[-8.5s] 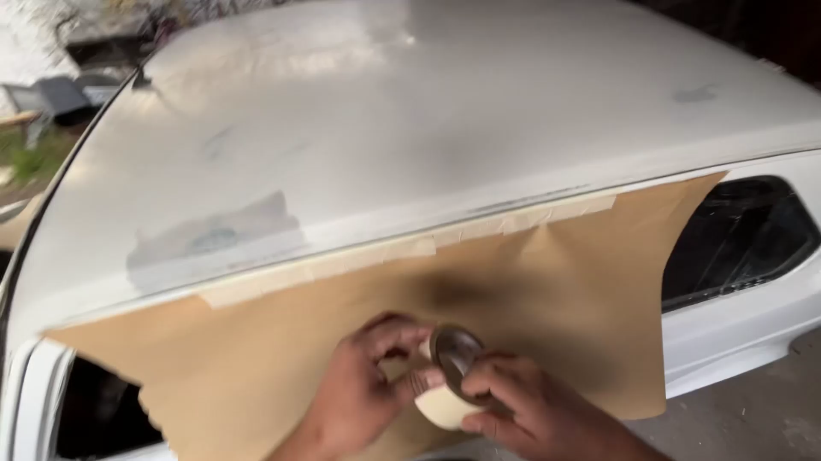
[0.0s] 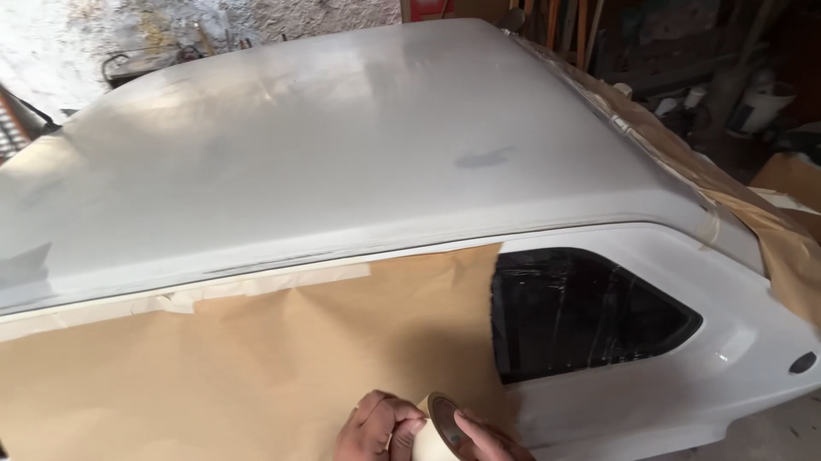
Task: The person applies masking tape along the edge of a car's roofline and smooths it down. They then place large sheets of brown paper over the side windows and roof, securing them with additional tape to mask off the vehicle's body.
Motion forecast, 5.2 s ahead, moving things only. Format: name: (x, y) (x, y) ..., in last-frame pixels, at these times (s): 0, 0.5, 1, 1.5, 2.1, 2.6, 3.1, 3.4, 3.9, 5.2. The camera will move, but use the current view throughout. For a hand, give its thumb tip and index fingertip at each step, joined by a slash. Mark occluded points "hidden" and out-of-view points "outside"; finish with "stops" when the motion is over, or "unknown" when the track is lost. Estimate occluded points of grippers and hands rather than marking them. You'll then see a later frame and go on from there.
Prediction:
roll of masking tape: (441, 432) (489, 426) (454, 436) (418, 337) (305, 368) (352, 268) (392, 185) (412, 142) stops
strip of masking tape: hidden hidden hidden (391, 391) (279, 425) outside outside (303, 386) (428, 343) (399, 296)
left hand: (422, 416)/(416, 419) (455, 418)/(456, 406) (401, 443)/(403, 442) (353, 430)/(343, 432) outside outside (79, 450)/outside (299, 400)/(250, 386) (391, 354)/(373, 351) (350, 302)/(316, 280)
right hand: (472, 446)/(469, 421) outside/(482, 401) (472, 445)/(456, 407) (417, 377)/(396, 332) (311, 420)/(275, 358) unknown

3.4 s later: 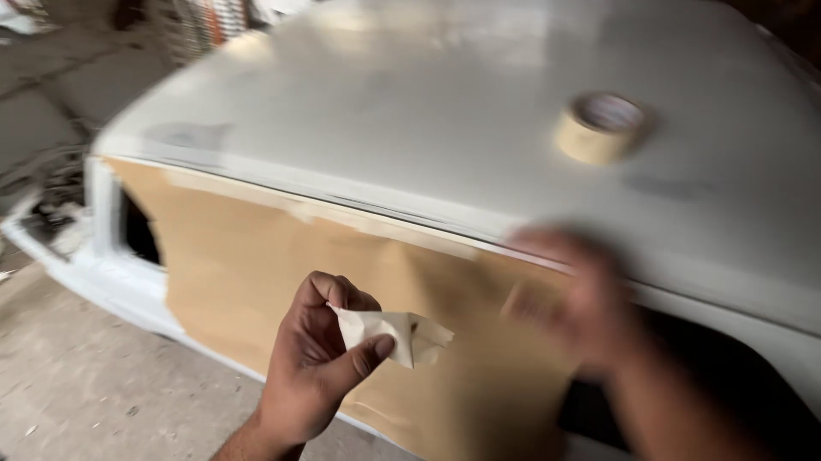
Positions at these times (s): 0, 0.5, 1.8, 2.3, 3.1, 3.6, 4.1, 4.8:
strip of masking tape: (389, 336) (523, 349) (509, 287) (483, 301) (521, 369) (507, 354) (512, 327) (513, 293)
left hand: (381, 346)/(345, 314) (480, 342)/(463, 331) (457, 273)/(432, 238) (428, 266)/(402, 227) (506, 358)/(501, 353) (499, 366)/(505, 351) (459, 332)/(460, 315) (462, 275)/(459, 274)
right hand: (505, 295)/(513, 242) (578, 362)/(572, 369) (572, 296)/(585, 300) (550, 338)/(569, 333) (527, 379)/(534, 373) (517, 373)/(532, 352) (550, 331)/(563, 334) (558, 297)/(573, 303)

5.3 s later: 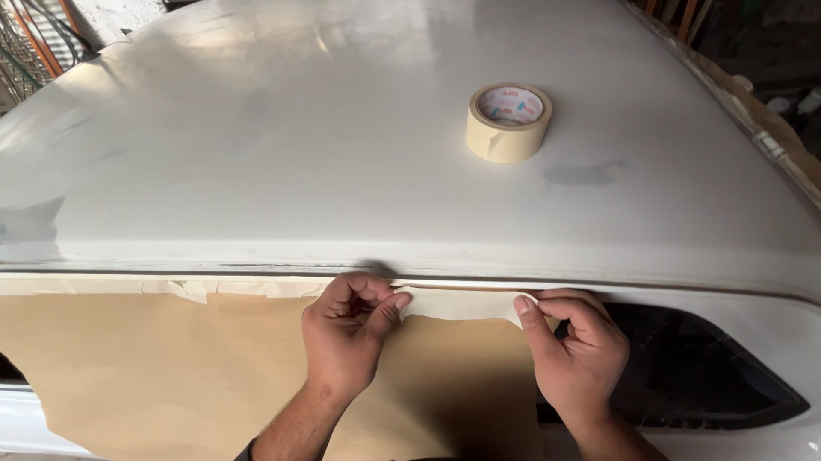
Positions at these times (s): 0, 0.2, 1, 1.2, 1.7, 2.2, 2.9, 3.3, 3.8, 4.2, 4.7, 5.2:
strip of masking tape: (462, 303) (464, 302) (456, 296) (457, 295) (455, 297) (452, 297) (453, 299) (453, 298) (461, 300) (462, 301) (503, 301) (506, 302)
left hand: (399, 298)/(390, 296) (401, 293)/(384, 295) (395, 293)/(380, 300) (393, 291)/(379, 300) (392, 291)/(377, 299) (391, 292)/(377, 299) (390, 295)/(373, 302) (392, 297)/(374, 303) (389, 293)/(373, 300) (394, 302)/(376, 309) (409, 338)/(390, 340) (392, 352)/(367, 350)
right hand: (522, 300)/(536, 307) (524, 296)/(536, 307) (517, 290)/(535, 298) (517, 287)/(533, 295) (518, 289)/(531, 298) (515, 287)/(531, 296) (518, 288)/(531, 296) (519, 285)/(534, 295) (550, 293)/(574, 321) (479, 343)/(491, 301) (410, 364)/(417, 303) (429, 386)/(437, 308)

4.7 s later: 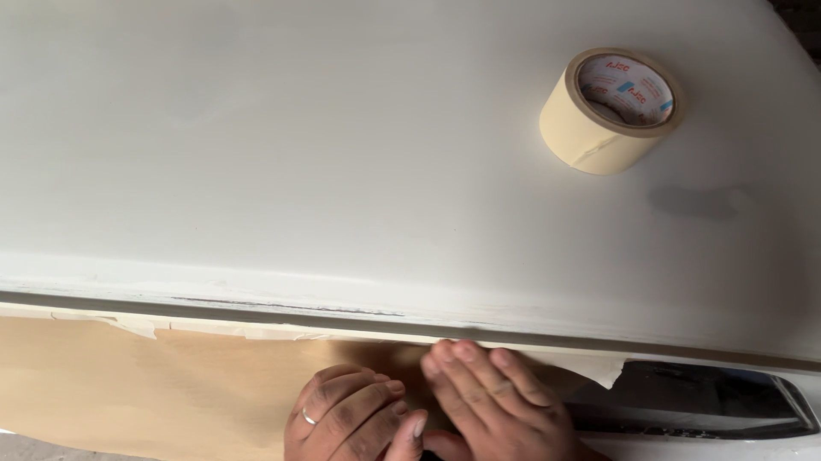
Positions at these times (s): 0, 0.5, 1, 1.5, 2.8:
strip of masking tape: (558, 362) (566, 368) (538, 365) (532, 366) (557, 376)
left hand: (429, 409)/(402, 411) (406, 434)/(370, 430) (457, 351)/(414, 373) (361, 351)/(337, 383) (406, 365)/(411, 324)
right hand: (425, 435)/(437, 349) outside/(467, 363) (470, 436)/(483, 370) (413, 430)/(423, 355) (436, 362)/(448, 333)

